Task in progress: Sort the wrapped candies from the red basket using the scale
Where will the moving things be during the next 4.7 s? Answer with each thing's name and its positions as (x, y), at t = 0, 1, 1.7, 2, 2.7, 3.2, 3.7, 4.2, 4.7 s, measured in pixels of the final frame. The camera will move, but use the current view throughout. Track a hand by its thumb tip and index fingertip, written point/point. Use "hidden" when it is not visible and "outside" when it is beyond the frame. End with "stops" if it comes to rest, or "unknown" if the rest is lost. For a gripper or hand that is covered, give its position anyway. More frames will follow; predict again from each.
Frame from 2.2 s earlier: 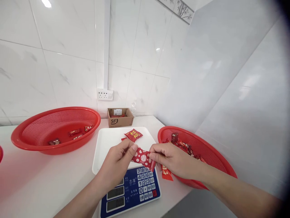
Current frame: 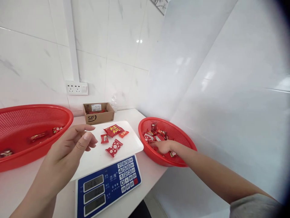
red polka-dot candy: (114, 148) (114, 148) (114, 148) (114, 148) (114, 148) (114, 148) (100, 155) (91, 148) (91, 148)
red candy with black-and-white lettering: hidden hidden (151, 140) (155, 138) (111, 141) (111, 141) (111, 141) (111, 140) (110, 138)
left hand: (91, 132)/(93, 130) (99, 138)/(100, 134) (101, 139)/(102, 135) (102, 140)/(101, 136) (94, 136)/(95, 134) (90, 136)/(92, 133) stops

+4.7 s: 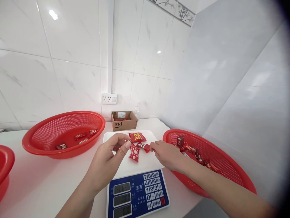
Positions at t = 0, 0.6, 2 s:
right hand: (156, 149)/(150, 151) (154, 150)/(152, 149) (136, 158)/(132, 153)

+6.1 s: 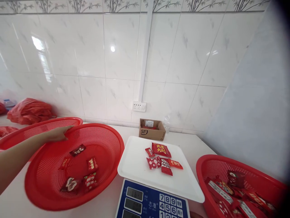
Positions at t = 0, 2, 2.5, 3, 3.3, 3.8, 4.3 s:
red polka-dot candy: (154, 162) (154, 162) (154, 162) (154, 162) (155, 163) (129, 151) (106, 140)
large red packet with yellow characters: (161, 149) (161, 149) (161, 149) (161, 149) (161, 149) (161, 149) (168, 151)
red plastic basket: (76, 165) (37, 151) stops
red plastic basket: (36, 129) (101, 133) stops
left hand: (65, 137)/(75, 128) (112, 146)/(113, 143) (118, 145)/(120, 142) (133, 146)/(134, 137) (158, 171)/(161, 163) (124, 139)/(124, 134) (178, 164)/(167, 145)

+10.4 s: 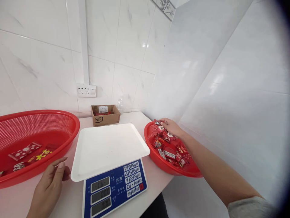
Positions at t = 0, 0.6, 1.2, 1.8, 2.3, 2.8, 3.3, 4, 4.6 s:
red plastic basket: (173, 149) (173, 149) (173, 149) (183, 153) (184, 152) (182, 151) (183, 151) (180, 151) (178, 149)
red candy with black center: (158, 123) (116, 140) stops
red candies with round white logos: (165, 132) (137, 143) hidden hidden hidden hidden hidden hidden hidden
right hand: (160, 123)/(157, 122) (130, 135)/(126, 126) (168, 151)/(165, 143) (163, 160)/(159, 151) (160, 159)/(158, 150) (161, 160)/(157, 151) (168, 178)/(162, 171) (175, 162)/(168, 161) (176, 163)/(168, 162)

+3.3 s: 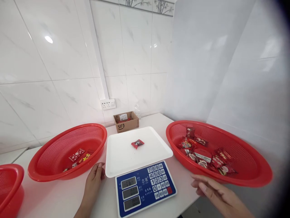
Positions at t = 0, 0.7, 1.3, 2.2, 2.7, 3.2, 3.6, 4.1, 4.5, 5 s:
red plastic basket: (214, 152) (214, 152) (213, 151) (208, 146) stops
red candy with black center: (138, 144) (138, 144) (138, 144) (135, 145) (137, 138) (134, 143) (137, 141) (134, 141) (140, 149) (143, 146)
left hand: (103, 163)/(105, 165) (104, 164)/(106, 165) (104, 164)/(105, 165) (103, 164)/(105, 166) (100, 164)/(104, 161) (127, 136)/(130, 142) (129, 133)/(131, 140) (127, 135)/(131, 139) (135, 139)/(136, 147) (140, 143)/(141, 151)
right hand: (198, 183)/(191, 176) (206, 166)/(198, 165) (208, 166)/(197, 166) (136, 144)/(133, 145) (130, 141)/(131, 135) (133, 146)/(131, 143) (137, 140)/(138, 147) (135, 139)/(134, 146) (136, 139)/(143, 148) (140, 137)/(148, 146)

